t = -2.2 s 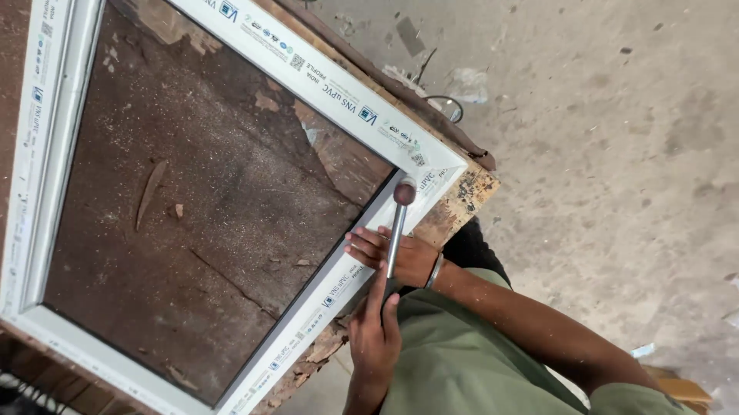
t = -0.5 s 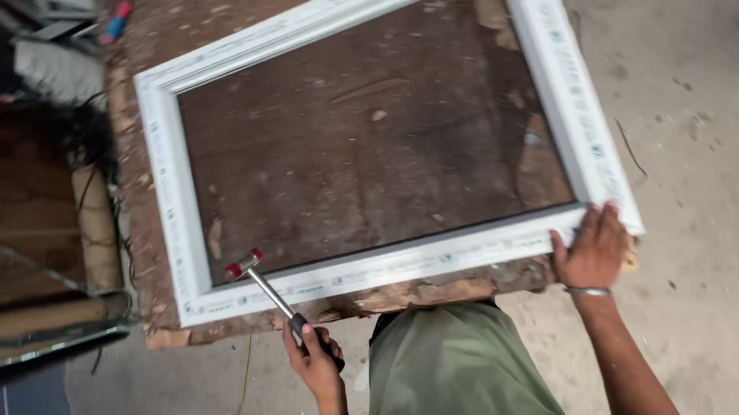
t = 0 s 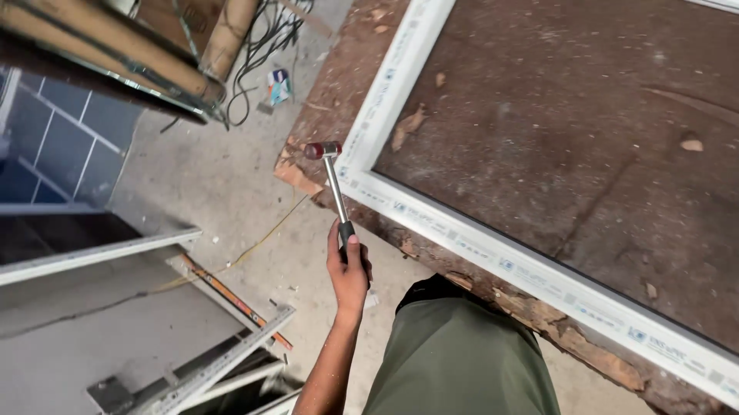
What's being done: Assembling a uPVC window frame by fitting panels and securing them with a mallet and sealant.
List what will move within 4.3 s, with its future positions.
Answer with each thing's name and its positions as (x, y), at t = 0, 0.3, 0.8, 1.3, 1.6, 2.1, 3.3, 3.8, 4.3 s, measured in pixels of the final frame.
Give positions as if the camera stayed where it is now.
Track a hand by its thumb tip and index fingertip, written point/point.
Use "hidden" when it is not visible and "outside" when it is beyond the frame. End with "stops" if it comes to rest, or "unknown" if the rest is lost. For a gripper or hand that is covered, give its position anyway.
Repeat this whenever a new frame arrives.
red-tipped mallet with black grip: (338, 202) (302, 204) (319, 112) (339, 96) (336, 98) (318, 110) stops
left hand: (352, 239)/(341, 221) (312, 236)/(301, 219) (300, 148)/(298, 130) (328, 130)/(331, 113) (330, 130)/(332, 112) (275, 58)/(288, 44) outside outside outside

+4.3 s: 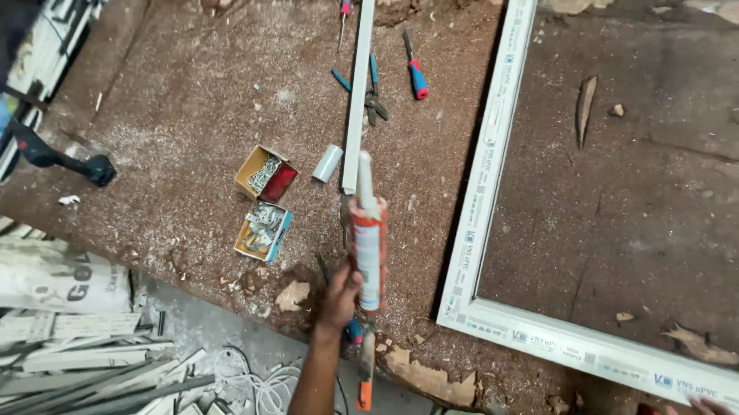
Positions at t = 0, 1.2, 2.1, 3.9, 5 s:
orange caulking gun with sealant tube: (367, 271) outside outside outside (653, 408)
left hand: (355, 271)/(376, 257) outside outside (556, 402)/outside (523, 384)/outside

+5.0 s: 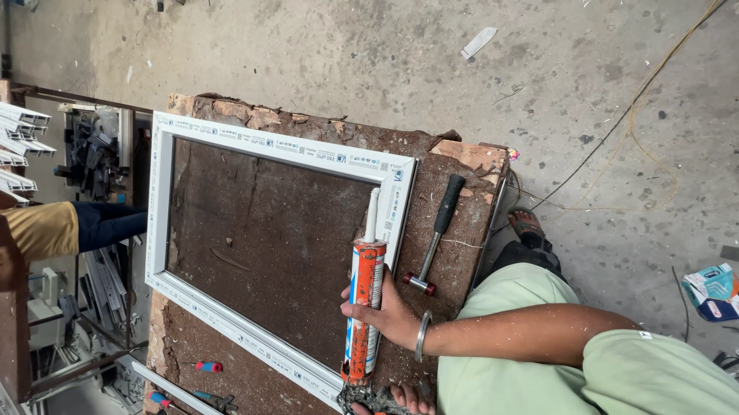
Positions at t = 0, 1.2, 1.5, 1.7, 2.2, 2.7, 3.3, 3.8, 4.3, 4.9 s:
orange caulking gun with sealant tube: (363, 317) outside outside outside outside outside stops
left hand: (354, 403)/(398, 388) outside outside outside outside outside (278, 413)/outside outside (346, 269)/(345, 255) (375, 174)/(365, 171)
right hand: (347, 309)/(358, 273) outside (354, 409)/(348, 394) (361, 368)/(354, 352) (380, 332)/(369, 318) (403, 321)/(390, 310) (441, 305)/(433, 294) (425, 316)/(415, 304) (477, 264)/(468, 249) (629, 174)/(626, 156)

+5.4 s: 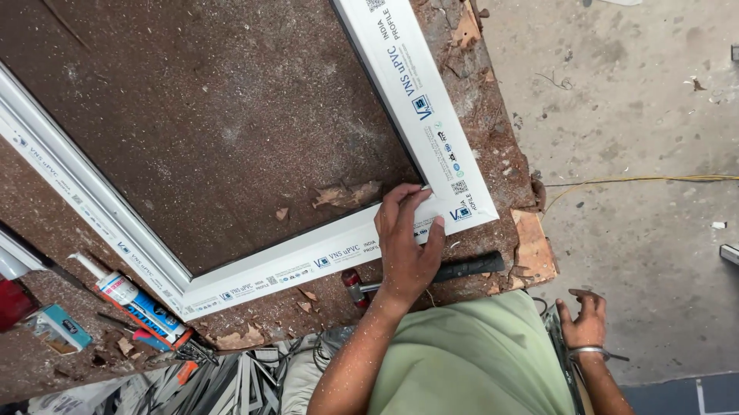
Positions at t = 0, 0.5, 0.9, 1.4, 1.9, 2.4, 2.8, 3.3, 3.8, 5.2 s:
left hand: (439, 220)/(426, 193) (458, 229)/(433, 196) (480, 255)/(444, 213) (449, 221)/(407, 190) (449, 224)/(403, 185) (478, 254)/(402, 196) (453, 247)/(390, 205) (488, 270)/(453, 230) (466, 274)/(410, 219) (282, 354)/(284, 287)
right hand: (557, 303)/(572, 291) (550, 289)/(563, 278) (548, 285)/(563, 276) (554, 285)/(567, 275) (553, 283)/(565, 269) (553, 277)/(565, 262) (554, 276)/(566, 266) (552, 275)/(563, 261) (552, 271)/(564, 260) (557, 253)/(573, 246)

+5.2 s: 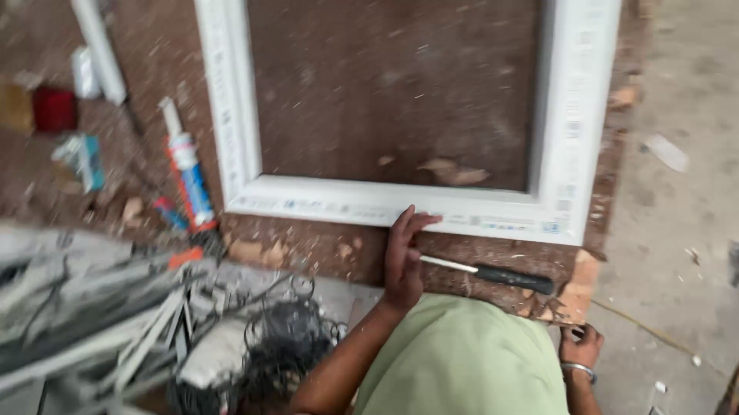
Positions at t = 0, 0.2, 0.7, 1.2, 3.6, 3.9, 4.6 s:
orange caulking gun with sealant tube: (194, 196) (194, 196) (194, 196) (194, 196) (164, 178) stops
left hand: (404, 246)/(410, 204) (347, 268)/(318, 241) (267, 282)/(282, 250) (343, 274)/(323, 262) (174, 170)/(130, 174) (179, 153)/(144, 144) (439, 287)/(440, 266)
right hand: (563, 321)/(578, 322) (556, 316)/(573, 313) (571, 303)/(588, 302) (556, 311)/(577, 309) unknown

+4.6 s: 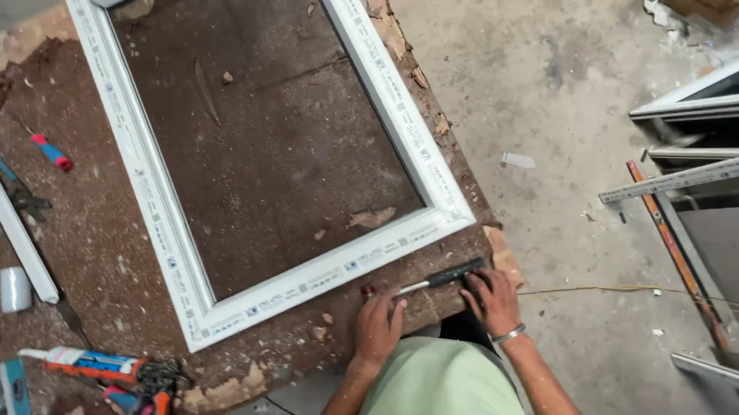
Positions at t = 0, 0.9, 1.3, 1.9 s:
red-tipped mallet with black grip: (425, 284) (285, 360) (270, 373) hidden
left hand: (402, 303)/(394, 289) (298, 348)/(286, 352) (299, 343)/(275, 369) (456, 172)/(423, 175)
right hand: (464, 293)/(468, 276) (570, 372)/(577, 361) unknown

